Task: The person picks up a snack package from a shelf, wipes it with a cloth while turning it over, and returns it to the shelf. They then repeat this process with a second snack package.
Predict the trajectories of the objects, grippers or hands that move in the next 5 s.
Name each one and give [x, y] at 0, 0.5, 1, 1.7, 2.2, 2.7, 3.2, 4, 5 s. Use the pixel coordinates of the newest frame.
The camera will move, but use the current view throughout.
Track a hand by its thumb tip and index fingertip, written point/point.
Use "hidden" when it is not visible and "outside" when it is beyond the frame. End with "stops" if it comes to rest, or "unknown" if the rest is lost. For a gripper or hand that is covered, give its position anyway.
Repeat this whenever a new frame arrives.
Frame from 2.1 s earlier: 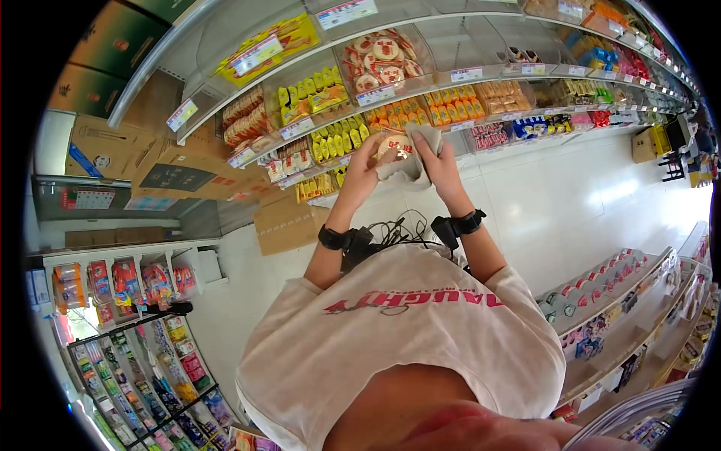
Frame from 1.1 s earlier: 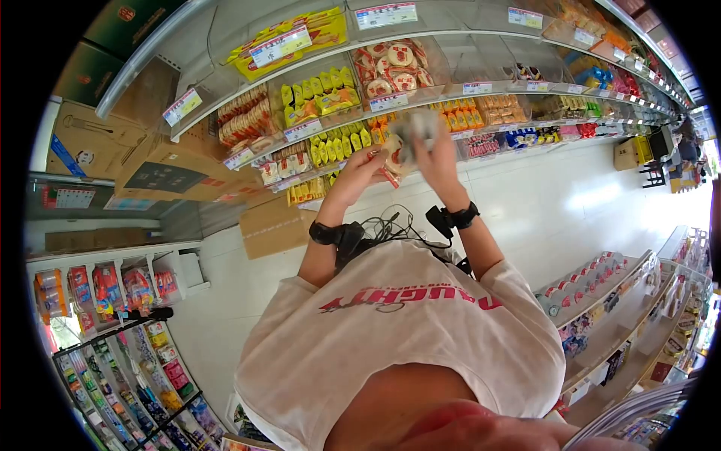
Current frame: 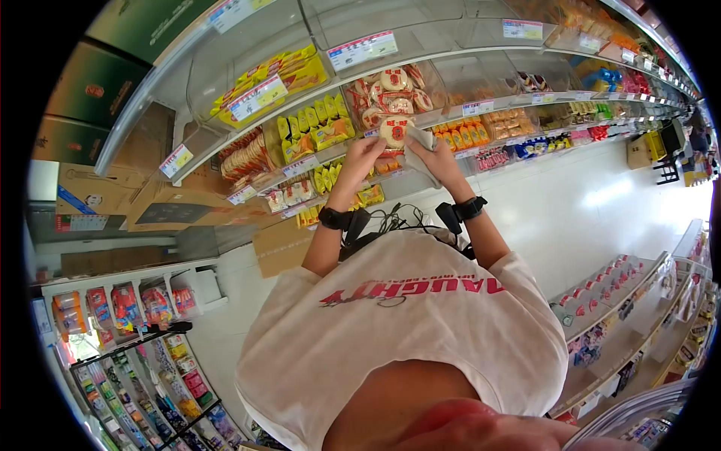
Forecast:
grey cleaning cloth: [420, 151] [446, 113] [400, 121] [286, 156] [240, 175] [241, 173] [244, 173] [251, 187] [368, 174]
white rice cracker packet with red print: [395, 131] [396, 99] stops
golden rice cracker packet with red edges: hidden hidden hidden hidden hidden hidden hidden [235, 198] [330, 189]
left hand: [385, 140]/[391, 144] [399, 98]/[386, 97] [393, 124]/[387, 118] [274, 170]/[271, 169] [232, 176]/[232, 173] [246, 181]/[245, 179] [237, 186]/[232, 178] [223, 190]/[230, 183] [330, 195]/[319, 169]
right hand: [410, 142]/[408, 142] [441, 108]/[441, 107] [396, 121]/[403, 119] [290, 159]/[296, 159] [239, 173]/[247, 167] [241, 176]/[246, 169] [238, 167]/[248, 163] [244, 183]/[250, 179] [349, 177]/[353, 169]

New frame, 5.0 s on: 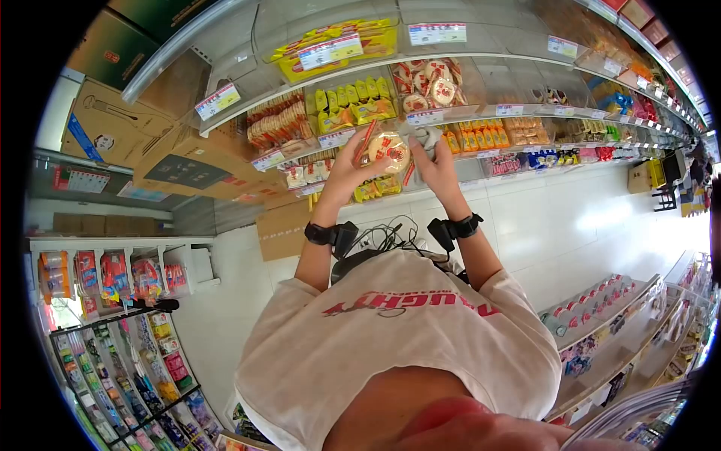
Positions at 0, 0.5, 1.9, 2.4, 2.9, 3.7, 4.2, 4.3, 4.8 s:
grey cleaning cloth: [425, 144] [418, 151] [381, 135] [391, 159] [366, 150] [411, 159] [404, 167] [392, 172] [362, 193]
golden rice cracker packet with red edges: [388, 152] [398, 159] hidden [362, 163] [363, 166] [364, 172] [359, 162] [349, 157] [320, 168]
left hand: [388, 157]/[378, 132] [398, 156]/[384, 137] [374, 164]/[379, 147] [342, 151]/[348, 139] [348, 153]/[370, 144] [344, 155]/[357, 152] [341, 161]/[345, 150] [334, 159]/[338, 149] [319, 175]/[318, 160]
right hand: [409, 143]/[410, 139] [417, 149]/[413, 155] [383, 147]/[382, 143] [377, 169]/[378, 162] [364, 174]/[364, 144] [400, 155]/[400, 155] [399, 155]/[394, 157] [388, 162]/[385, 163] [351, 185]/[351, 182]

